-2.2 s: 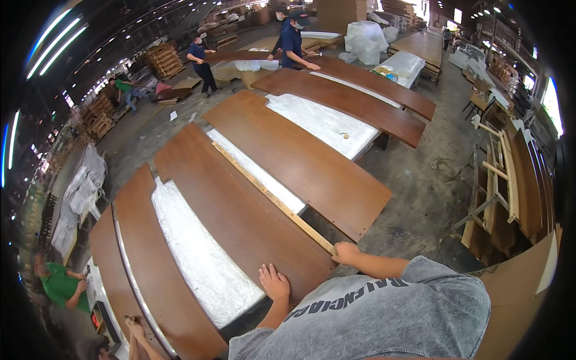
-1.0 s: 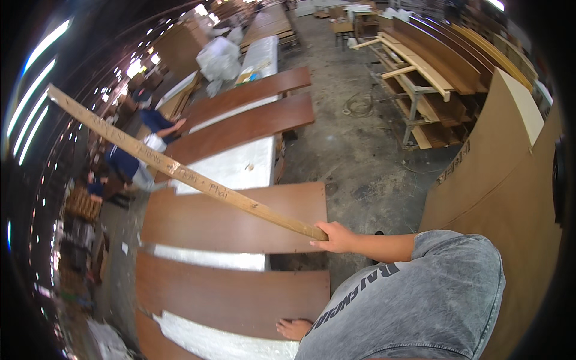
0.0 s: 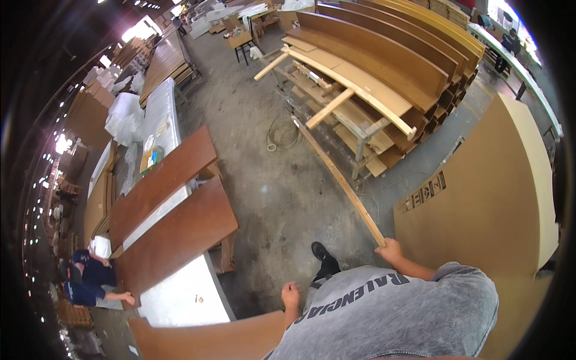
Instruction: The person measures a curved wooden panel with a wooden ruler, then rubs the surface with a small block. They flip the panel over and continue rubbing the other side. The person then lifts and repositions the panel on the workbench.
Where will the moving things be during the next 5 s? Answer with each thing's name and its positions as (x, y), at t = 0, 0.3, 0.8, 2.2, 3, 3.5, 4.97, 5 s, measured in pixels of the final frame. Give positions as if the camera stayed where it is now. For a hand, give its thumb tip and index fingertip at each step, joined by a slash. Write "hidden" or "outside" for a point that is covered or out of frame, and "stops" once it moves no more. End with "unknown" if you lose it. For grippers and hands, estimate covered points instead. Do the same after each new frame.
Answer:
long wooden measuring stick: (340, 178) (320, 129) (314, 119) (324, 120) hidden hidden hidden hidden
short wooden ruler with pegs and white label: (313, 77) (313, 77) (313, 77) (294, 78) (249, 333) (264, 355) outside outside
left hand: (294, 288)/(297, 286) (285, 248)/(287, 248) (271, 267)/(271, 267) (302, 263)/(304, 263) (279, 356)/(274, 347) (265, 356)/(260, 349) outside outside
right hand: (379, 253)/(383, 249) (347, 191)/(353, 190) (331, 151)/(336, 152) (304, 92)/(304, 94) (272, 291)/(260, 294) (265, 317)/(255, 322) (306, 353)/(291, 352) (305, 354)/(291, 353)

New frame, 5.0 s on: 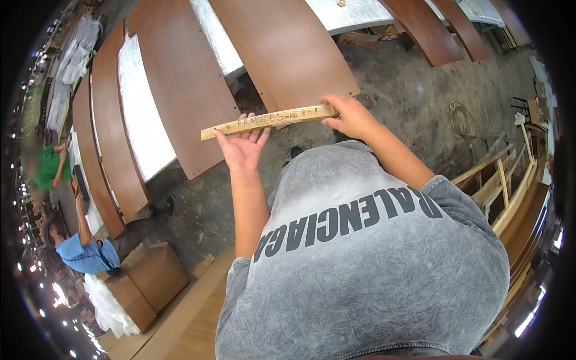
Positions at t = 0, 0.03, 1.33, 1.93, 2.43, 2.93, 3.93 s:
short wooden ruler with pegs and white label: (269, 120) (270, 119) (323, 101) (318, 103) (315, 107) stops
left hand: (214, 130)/(246, 115) (215, 128)/(246, 114) (308, 106)/(313, 108) (264, 112)/(276, 115) (272, 117)/(268, 120) (275, 117)/(270, 125) (274, 124)/(277, 130)
right hand: (323, 121)/(323, 101) (323, 121)/(322, 102) (357, 65)/(347, 67) (354, 70)/(354, 81) (352, 84)/(354, 97) (354, 85)/(360, 95) (354, 90)/(357, 95)

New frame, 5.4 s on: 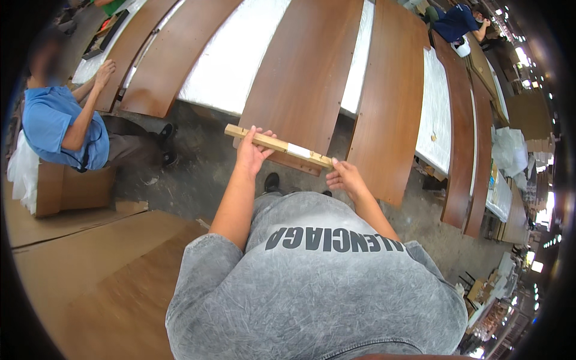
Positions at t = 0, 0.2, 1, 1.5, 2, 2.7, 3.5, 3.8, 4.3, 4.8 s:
short wooden ruler with pegs and white label: (281, 146) (283, 149) (280, 152) (278, 157) (278, 159) (274, 159) (275, 158) (276, 154) (316, 151) (395, 237)
left hand: (253, 126)/(261, 129) (252, 131)/(263, 139) (236, 132)/(232, 131) (233, 141)/(231, 138) (235, 142)/(234, 138) (233, 142)/(236, 148) (229, 136)/(230, 142) (232, 133)/(233, 140) (303, 105)/(301, 109) (377, 199)/(371, 199)
right hand: (334, 160)/(331, 167) (329, 161)/(328, 168) (324, 165)/(326, 171) (321, 172)/(328, 172) (319, 175)/(326, 175) (315, 167)/(316, 172) (316, 170)/(323, 172) (316, 164)/(320, 167) (322, 188)/(324, 193) (378, 247)/(368, 249)

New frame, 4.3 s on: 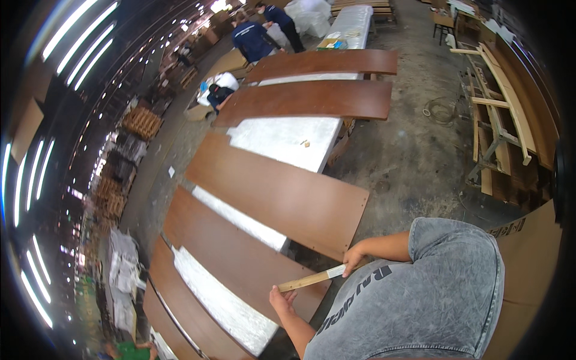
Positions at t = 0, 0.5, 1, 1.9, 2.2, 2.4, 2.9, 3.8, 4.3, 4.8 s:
short wooden ruler with pegs and white label: (313, 279) (405, 181) (457, 204) (484, 72) (486, 76) (487, 78) (486, 76) hidden hidden hidden
small wooden block: (307, 144) (307, 144) (307, 144) (307, 144) (307, 144) (307, 144) (307, 144) (318, 143) (353, 115) (347, 159)
left hand: (274, 287)/(279, 286) (363, 218)/(365, 220) (383, 166)/(385, 171) (404, 135)/(404, 141) (399, 170)/(399, 174) (401, 176)/(401, 179) (387, 156)/(389, 159) (320, 143)/(319, 149) (351, 128)/(350, 127) (343, 169)/(348, 164)
right hand: (344, 278)/(353, 270) (414, 204)/(418, 211) (451, 216)/(452, 226) (489, 87)/(492, 90) (491, 91)/(493, 93) (493, 93)/(496, 96) (494, 88)/(498, 91) (426, 78)/(428, 81) (347, 110)/(343, 113) (343, 162)/(341, 164)

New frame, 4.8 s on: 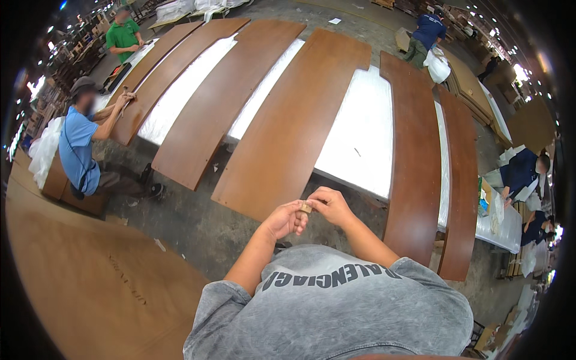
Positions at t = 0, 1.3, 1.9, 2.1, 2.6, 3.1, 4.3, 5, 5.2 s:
small wooden block: (306, 208) (233, 162) (264, 131) (282, 89) hidden hidden (268, 103) (238, 134) (238, 136)
left hand: (300, 203)/(307, 208) (231, 165)/(232, 166) (217, 115)/(213, 107) (246, 92)/(240, 84) (249, 78)/(251, 79) (248, 76)/(251, 78) (250, 75)/(253, 76) (180, 148)/(180, 140) (177, 157)/(175, 148)
right hand: (310, 203)/(310, 200) (275, 172)/(278, 177) (267, 139)/(271, 138) (283, 91)/(288, 92) (294, 65)/(295, 65) (281, 59)/(285, 58) (270, 113)/(275, 107) (242, 146)/(244, 137) (243, 144)/(244, 140)

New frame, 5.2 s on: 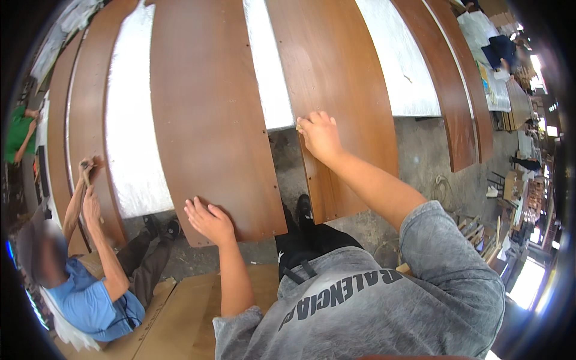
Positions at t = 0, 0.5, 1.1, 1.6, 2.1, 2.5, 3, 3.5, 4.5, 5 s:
small wooden block: (300, 126) (274, 129) (269, 128) (328, 184) (332, 211) (327, 213) (389, 194) (386, 194) (384, 195) (316, 209)
left hand: (210, 207)/(196, 199) (213, 203)/(198, 196) (220, 202)/(203, 194) (221, 203)/(207, 191) unknown
right hand: (303, 132)/(300, 123) (277, 134)/(277, 126) (270, 129)/(273, 127) (323, 186)/(329, 179) (328, 221)/(329, 213) (323, 219)/(328, 212) (388, 195)/(392, 190) (385, 199)/(388, 192) (383, 197)/(384, 194) (317, 214)/(319, 204)

